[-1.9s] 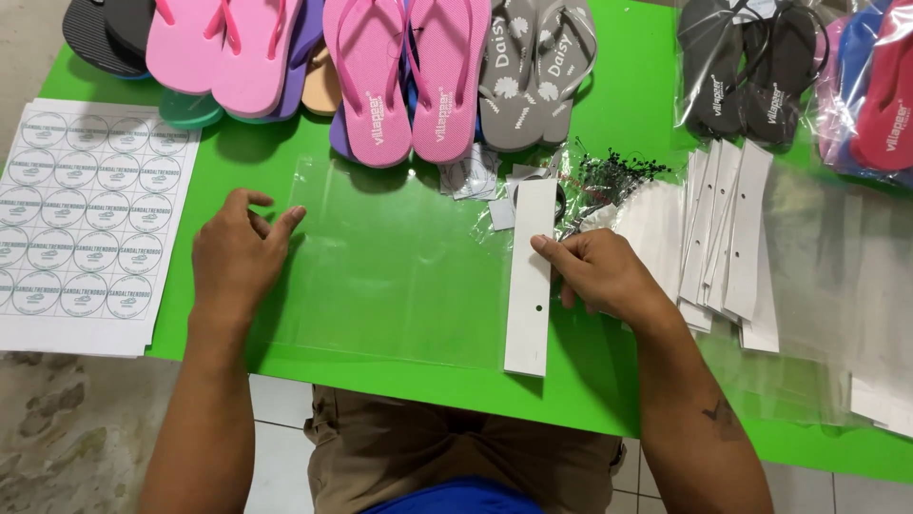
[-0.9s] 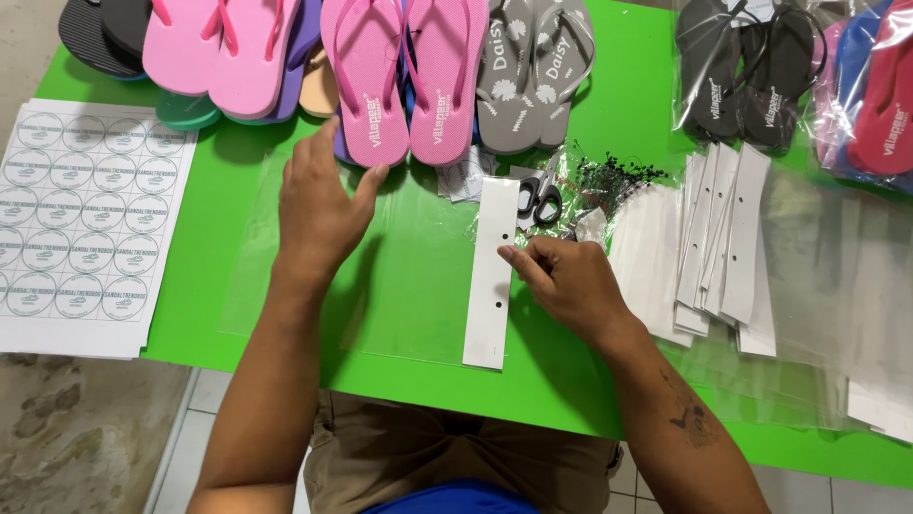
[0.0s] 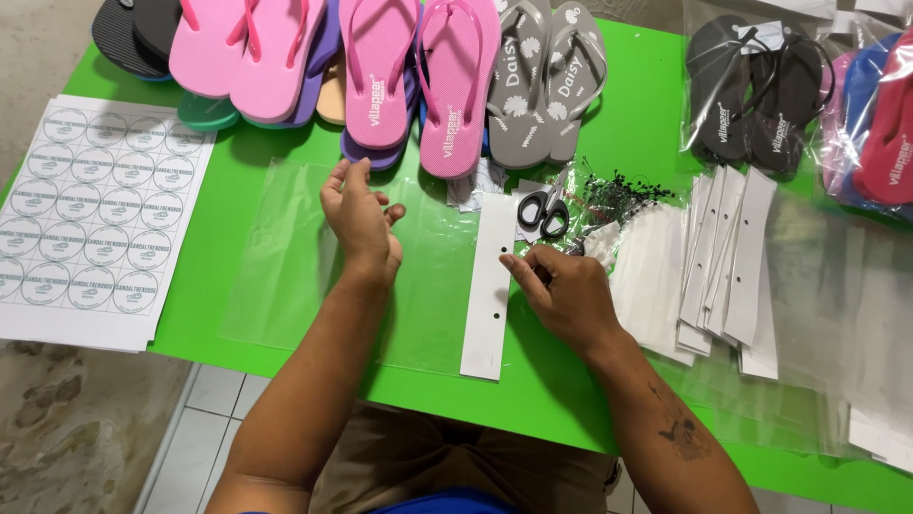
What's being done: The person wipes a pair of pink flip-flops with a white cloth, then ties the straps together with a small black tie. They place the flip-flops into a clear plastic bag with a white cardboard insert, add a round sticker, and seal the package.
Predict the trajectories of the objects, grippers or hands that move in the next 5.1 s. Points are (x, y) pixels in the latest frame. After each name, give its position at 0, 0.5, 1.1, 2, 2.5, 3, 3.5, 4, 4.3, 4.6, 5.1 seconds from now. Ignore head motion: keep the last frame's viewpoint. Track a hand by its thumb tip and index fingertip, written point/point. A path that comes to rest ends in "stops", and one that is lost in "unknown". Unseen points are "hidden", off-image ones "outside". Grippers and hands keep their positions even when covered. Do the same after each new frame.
pair of pink Villapeer flip-flops: (418, 74) (421, 70) (416, 72) (553, 102) (560, 107) (564, 107) (587, 118) (587, 243) (629, 183) (593, 194) (581, 202)
left hand: (370, 158)/(351, 166) (408, 131)/(341, 91) (400, 98)/(376, 102) (547, 209)/(524, 196) (544, 202)/(530, 198) (547, 202)/(528, 198) (529, 232)/(519, 203) (486, 296)/(490, 273) (492, 163)/(518, 173) (500, 148)/(498, 176) (503, 160)/(486, 194)
right hand: (506, 258)/(523, 281) (515, 250)/(518, 270) (459, 144)/(469, 158) (573, 213)/(580, 206) (579, 212)/(587, 210) (579, 216)/(588, 212) (669, 214)/(623, 199) (687, 188)/(673, 201) (765, 192)/(767, 174) (711, 182)/(697, 185) (686, 186)/(682, 191)

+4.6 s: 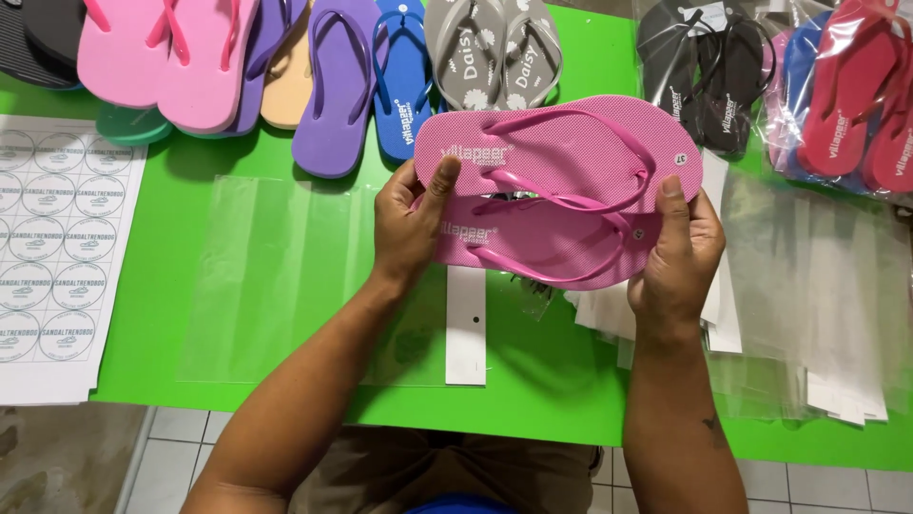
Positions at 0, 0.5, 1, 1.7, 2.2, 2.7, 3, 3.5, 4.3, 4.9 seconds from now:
clear plastic bag with white header card: (340, 280) (340, 280) (340, 280) (340, 280) (340, 280) (340, 280) (340, 280) (338, 284) (319, 260) (306, 250)
pair of pink Villapeer flip-flops: (559, 193) (548, 202) (546, 199) (548, 196) (544, 192) (551, 192) (635, 134) (660, 131) (580, 189) (546, 237)
left hand: (461, 152)/(461, 179) (465, 163)/(450, 199) (449, 163)/(436, 192) (449, 156)/(447, 171) (433, 155)/(440, 167) (452, 157)/(452, 163) (460, 192)/(449, 189) (486, 270)/(464, 231) (409, 192)/(406, 154) (418, 196)/(417, 155)
right hand: (674, 173)/(660, 177) (650, 179)/(646, 184) (655, 177)/(647, 176) (654, 187)/(638, 188) (646, 183)/(635, 187) (648, 184)/(637, 194) (733, 173)/(723, 162) (764, 175)/(751, 163) (662, 191)/(664, 173) (623, 212)/(616, 220)

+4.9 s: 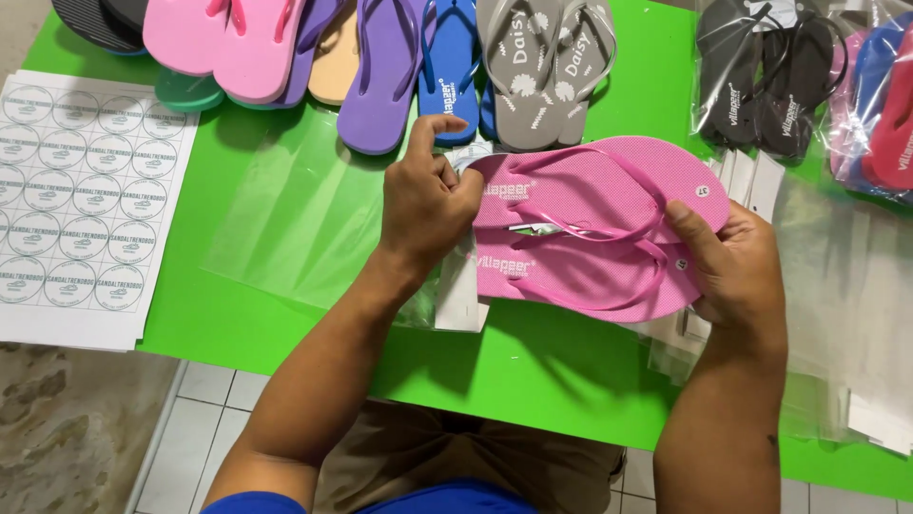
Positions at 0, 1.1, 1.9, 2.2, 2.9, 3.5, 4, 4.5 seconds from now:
clear plastic bag with white header card: (349, 221) (372, 229) (385, 234) (399, 244) (446, 274) (454, 276) (449, 265) (443, 265)
pair of pink Villapeer flip-flops: (588, 228) (476, 243) (450, 242) (437, 247) (423, 261) (424, 258) (426, 259) (418, 258)
left hand: (463, 176)/(465, 134) (515, 226)/(528, 163) (499, 337)/(504, 264) (528, 309)/(513, 233) (595, 348)/(614, 278) (464, 274)/(447, 231) (431, 265)/(412, 224) (426, 268)/(404, 225)
right hand: (673, 208)/(664, 215) (541, 254)/(539, 238) (532, 253)/(519, 238) (520, 267)/(509, 257) (500, 272)/(539, 282) (492, 286)/(474, 243) (519, 317)/(512, 270) (523, 328)/(502, 267)

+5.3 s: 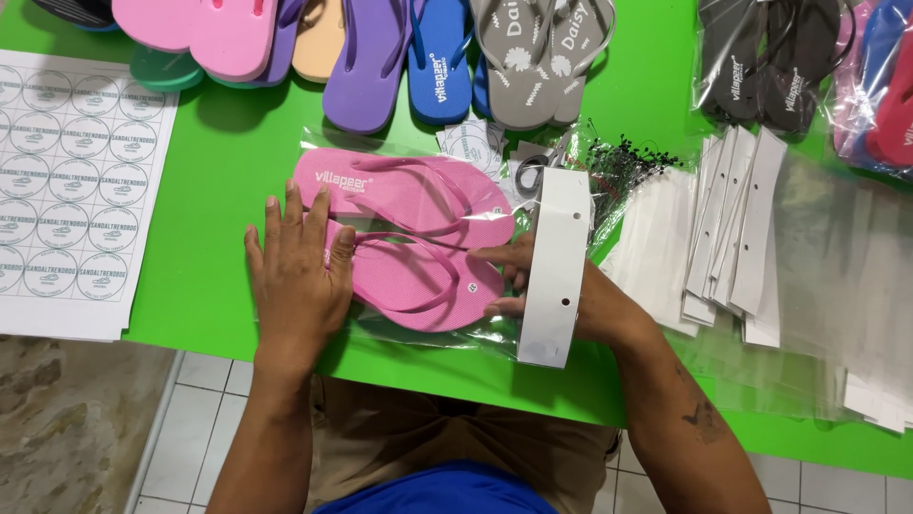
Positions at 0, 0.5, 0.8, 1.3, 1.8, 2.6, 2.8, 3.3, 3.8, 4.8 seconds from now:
round logo sticker: hidden hidden hidden hidden hidden (475, 142) (474, 142) (482, 137) (566, 190) (571, 200)
left hand: (355, 232)/(325, 193) (360, 237)/(327, 195) (361, 237)/(328, 195) (344, 233)/(318, 190) (307, 212)/(256, 173) (452, 159)/(450, 140) (452, 158)/(450, 143) (465, 138)/(460, 135) (550, 210)/(542, 216) (543, 206)/(542, 205)
right hand: (495, 311)/(481, 250) (488, 268)/(490, 245) (488, 259)/(479, 234) (572, 212)/(549, 232) (575, 194)/(588, 234) (555, 220)/(576, 242) (554, 220)/(574, 241) (559, 212)/(576, 236) (595, 194)/(583, 204) (611, 191)/(597, 204)

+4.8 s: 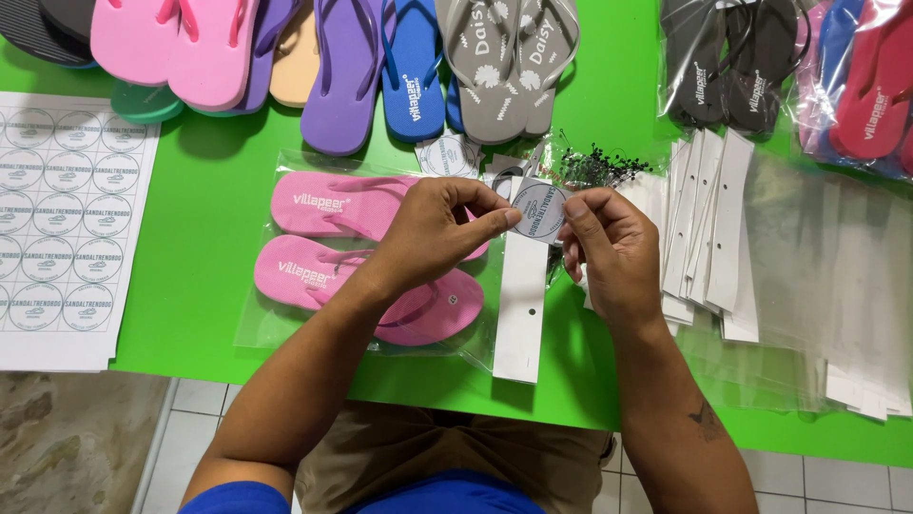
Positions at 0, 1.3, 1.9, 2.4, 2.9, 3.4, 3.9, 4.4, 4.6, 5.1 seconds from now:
clear plastic bag with white header card: (399, 263) (400, 260) (403, 262) (400, 262) (405, 263) (403, 266) (440, 284) (476, 279) (480, 284) (483, 285)
pair of pink Villapeer flip-flops: (374, 257) (374, 257) (374, 257) (374, 257) (374, 257) (374, 257) (414, 295) (472, 305) (479, 306) (481, 308)
round logo sticker: (539, 210) (551, 251) (460, 268) (457, 262) (457, 262) (457, 262) (480, 268) (492, 224) (497, 228) (498, 231)
left hand: (512, 217)/(511, 216) (592, 382)/(540, 344) (591, 457)/(544, 404) (594, 456)/(541, 401) (563, 282)/(535, 288) (501, 196)/(489, 144) (500, 169)/(499, 174) (425, 153)/(430, 150) (420, 152)/(430, 158) (441, 161)/(443, 195)
right hand: (577, 199)/(565, 213) (552, 244)/(554, 254) (480, 253)/(494, 272) (504, 256)/(495, 246) (527, 231)/(555, 242) (525, 243)/(549, 197) (582, 193)/(568, 183) (596, 178)/(593, 201) (596, 176)/(593, 195) (601, 168)/(588, 192)

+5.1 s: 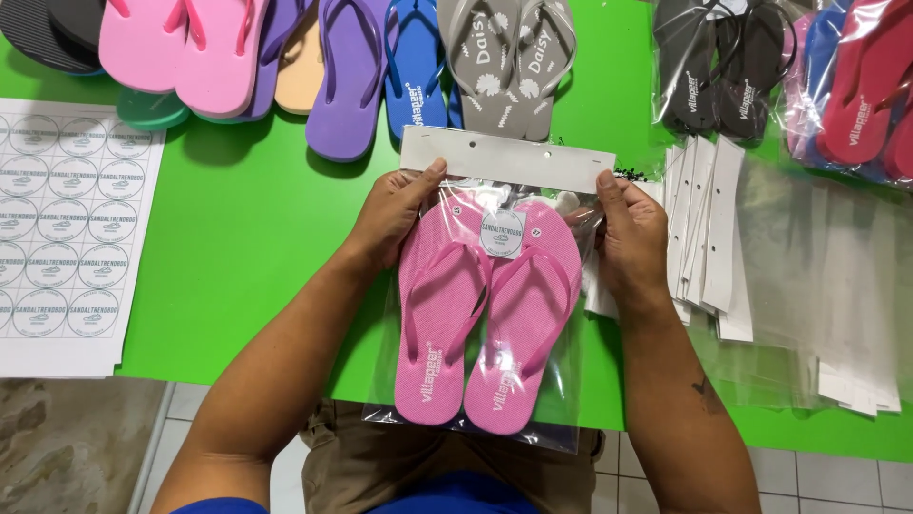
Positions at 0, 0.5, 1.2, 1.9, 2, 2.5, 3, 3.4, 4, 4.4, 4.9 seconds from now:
clear plastic bag with white header card: (488, 286) (481, 279) (479, 289) (483, 292) (486, 292) (469, 241) (451, 209) (389, 150) (409, 158) (403, 159) (415, 156)
pair of pink Villapeer flip-flops: (485, 308) (475, 302) (474, 313) (480, 317) (484, 317) (468, 267) (453, 238) (416, 162) (435, 176) (435, 174) (446, 168)
round logo sticker: (502, 233) (493, 225) (496, 240) (504, 248) (508, 248) (478, 195) (451, 164) (372, 87) (399, 102) (402, 96) (413, 95)
left hand: (446, 165)/(448, 198) (441, 152)/(447, 189) (443, 162)/(453, 185) (460, 166)/(466, 190) (464, 168)/(468, 194) (402, 133)/(419, 160) (366, 113)/(383, 136) (268, 90)/(285, 113) (291, 98)/(306, 113) (245, 114)/(352, 88) (350, 108)/(376, 101)
right hand: (602, 171)/(589, 194) (585, 182)/(583, 201) (586, 180)/(575, 202) (605, 175)/(581, 204) (607, 177)/(581, 202) (589, 181)/(567, 203) (553, 208)/(552, 226) (626, 203)/(522, 201) (479, 275)/(480, 248) (483, 275)/(479, 246) (495, 259)/(491, 238)

